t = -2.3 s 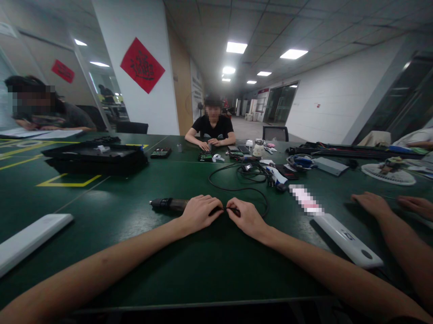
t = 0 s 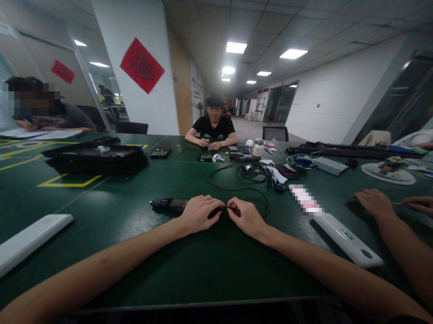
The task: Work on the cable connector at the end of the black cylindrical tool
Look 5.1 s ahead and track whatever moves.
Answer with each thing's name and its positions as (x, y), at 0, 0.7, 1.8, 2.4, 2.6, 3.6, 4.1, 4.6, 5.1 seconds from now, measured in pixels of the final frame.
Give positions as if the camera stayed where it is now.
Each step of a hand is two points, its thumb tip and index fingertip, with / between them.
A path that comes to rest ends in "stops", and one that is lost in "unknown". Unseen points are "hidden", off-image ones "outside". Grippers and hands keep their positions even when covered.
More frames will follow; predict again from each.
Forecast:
black cylindrical electric screwdriver: (179, 206) (179, 205) (179, 206) (179, 206) (179, 206) (179, 205) (145, 189) (108, 190) (133, 188)
black power cable with connector: (249, 189) (249, 189) (249, 189) (249, 189) (249, 189) (248, 189) (219, 184) (195, 180) (214, 183)
left hand: (221, 212)/(223, 207) (221, 212)/(223, 207) (222, 211)/(222, 207) (221, 212)/(223, 207) (222, 211)/(221, 207) (223, 212)/(224, 208) (184, 185)/(186, 185) (152, 179)/(151, 178) (176, 188)/(173, 188)

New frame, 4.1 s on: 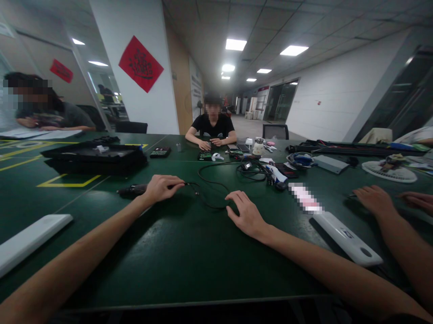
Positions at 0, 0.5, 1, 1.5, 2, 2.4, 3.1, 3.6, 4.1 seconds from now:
black cylindrical electric screwdriver: (143, 189) (107, 190) (132, 187) (183, 196) (173, 196) (178, 202) stops
black power cable with connector: (218, 184) (194, 180) (213, 182) (240, 184) (244, 187) (245, 189) stops
left hand: (183, 185)/(185, 184) (151, 179)/(150, 178) (175, 187)/(172, 188) (213, 217)/(213, 212) (209, 206)/(212, 198) (216, 212)/(219, 204) (215, 212)/(218, 205) (220, 209)/(222, 205) (219, 210)/(221, 205)
right hand: (229, 207)/(226, 200) (229, 209)/(225, 203) (228, 209)/(224, 204) (225, 215)/(223, 213) (224, 216)/(219, 214) (228, 213)/(222, 207) (228, 209)/(224, 207) stops

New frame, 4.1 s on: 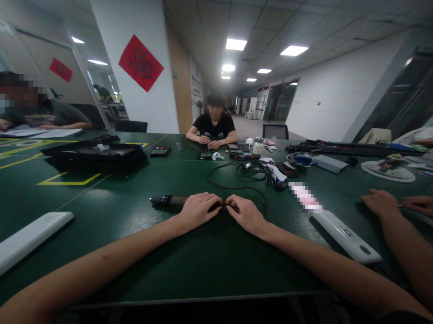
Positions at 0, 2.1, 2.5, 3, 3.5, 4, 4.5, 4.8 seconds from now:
left hand: (220, 208)/(222, 203) outside (220, 213)/(222, 207) (221, 205)/(222, 201) (220, 204)/(222, 200) (221, 203)/(225, 195) (220, 204)/(228, 194) (220, 204)/(229, 192)

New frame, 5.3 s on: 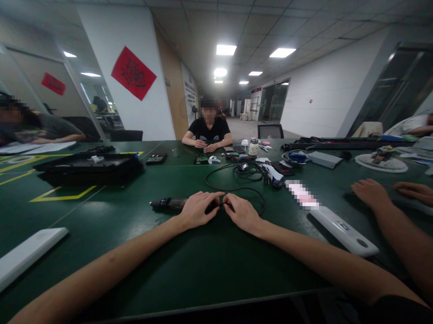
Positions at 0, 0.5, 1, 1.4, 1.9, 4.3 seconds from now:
left hand: (217, 207)/(224, 194) (219, 206)/(224, 194) (218, 207)/(226, 194) (219, 206)/(225, 194) (218, 206)/(226, 194) (231, 210)/(238, 204)

